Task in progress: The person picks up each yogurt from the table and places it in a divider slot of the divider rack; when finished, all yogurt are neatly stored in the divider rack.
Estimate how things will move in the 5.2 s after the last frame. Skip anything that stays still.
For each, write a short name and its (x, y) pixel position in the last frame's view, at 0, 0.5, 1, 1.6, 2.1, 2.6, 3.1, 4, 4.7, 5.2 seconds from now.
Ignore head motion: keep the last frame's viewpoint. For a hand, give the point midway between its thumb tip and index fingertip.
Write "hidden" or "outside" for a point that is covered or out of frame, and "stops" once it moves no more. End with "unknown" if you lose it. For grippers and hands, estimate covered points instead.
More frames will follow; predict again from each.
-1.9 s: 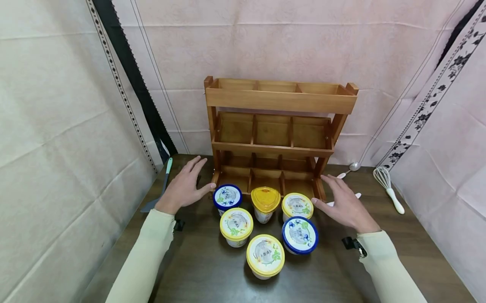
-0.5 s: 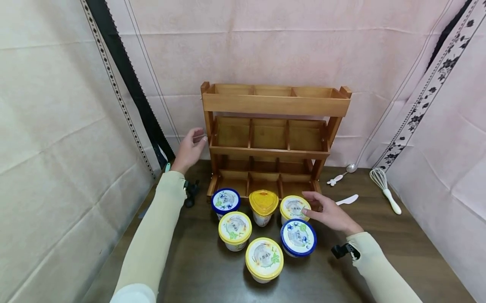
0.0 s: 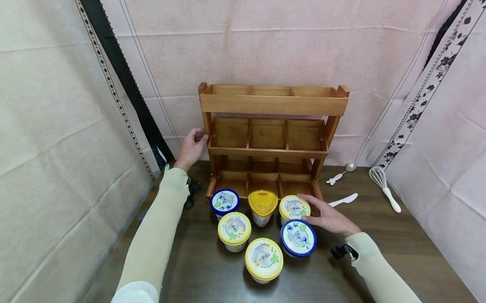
yogurt cup with yellow-rimmed lid: (294, 210) (295, 210) (294, 208) (302, 199) (310, 186) (306, 182) (304, 180) (303, 184) stops
right hand: (298, 206) (298, 208) (298, 205) (306, 194) (314, 182) (309, 179) (306, 177) (305, 184) (303, 179) (280, 184)

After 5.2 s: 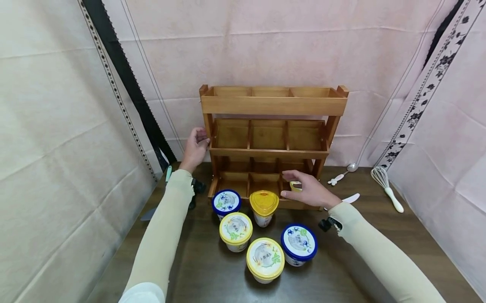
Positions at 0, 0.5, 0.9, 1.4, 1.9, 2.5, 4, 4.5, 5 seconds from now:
yogurt cup with solid yellow lid: (264, 206) (264, 206) (263, 206) (264, 206) (265, 198) (267, 182) (262, 182) (262, 182) (262, 178)
right hand: (280, 184) (267, 196) (263, 200) (261, 203) (264, 195) (267, 179) (263, 180) (265, 176) (264, 173)

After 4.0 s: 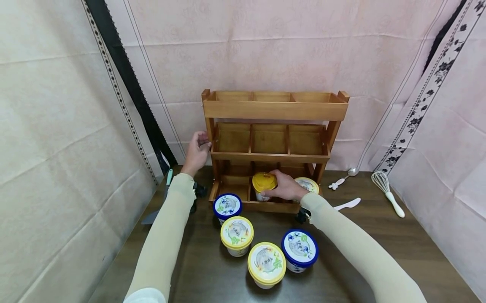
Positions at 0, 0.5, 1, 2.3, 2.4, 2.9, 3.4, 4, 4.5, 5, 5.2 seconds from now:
yogurt cup with blue-rimmed lid: (228, 207) (228, 207) (228, 207) (228, 207) (228, 207) (228, 207) (226, 207) (223, 207) (224, 202) (228, 190) (230, 186)
right hand: (264, 183) (266, 179) (265, 177) (238, 187) (236, 189) (228, 199) (226, 203) (223, 203) (223, 198) (228, 187) (230, 182)

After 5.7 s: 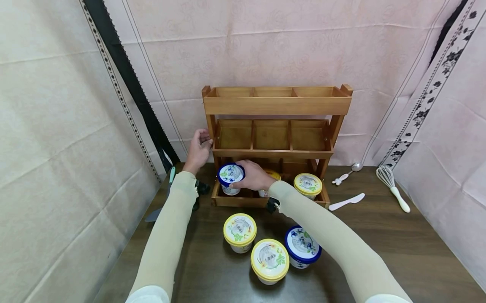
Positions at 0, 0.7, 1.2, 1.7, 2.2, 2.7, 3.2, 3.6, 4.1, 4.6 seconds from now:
right hand: (231, 175) (230, 182) (230, 180) (231, 176) (236, 177) (247, 181) (263, 186) (277, 199) (294, 219) (296, 233)

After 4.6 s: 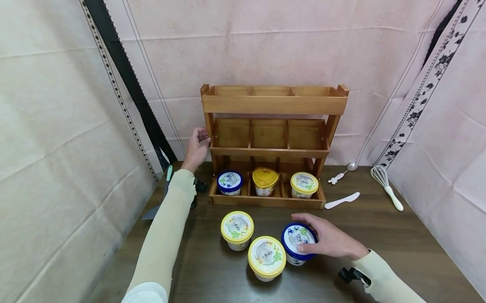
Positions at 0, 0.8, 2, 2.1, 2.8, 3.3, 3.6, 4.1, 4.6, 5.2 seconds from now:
yogurt cup with blue-rimmed lid: (299, 243) (300, 248) (299, 213) (298, 210) (300, 177) (306, 157) (311, 150) (314, 135) (313, 130) (309, 135)
right hand: (293, 230) (300, 243) (299, 209) (300, 205) (303, 175) (309, 155) (313, 146) (317, 132) (314, 127) (310, 132)

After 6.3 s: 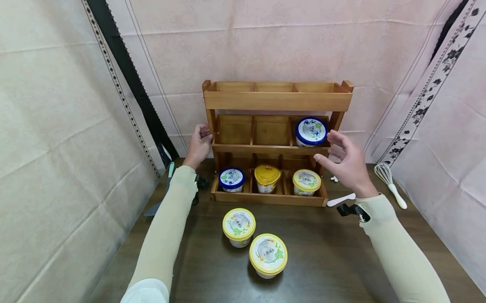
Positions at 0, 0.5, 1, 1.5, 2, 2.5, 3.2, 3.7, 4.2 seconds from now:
yogurt cup with yellow-rimmed lid: (268, 256) (268, 256) (268, 256) (268, 256) (269, 252) (274, 235) (282, 186) (278, 173) (277, 158)
right hand: (321, 144) (301, 170) (279, 209) (271, 247) (270, 249) (274, 232) (283, 184) (279, 170) (279, 155)

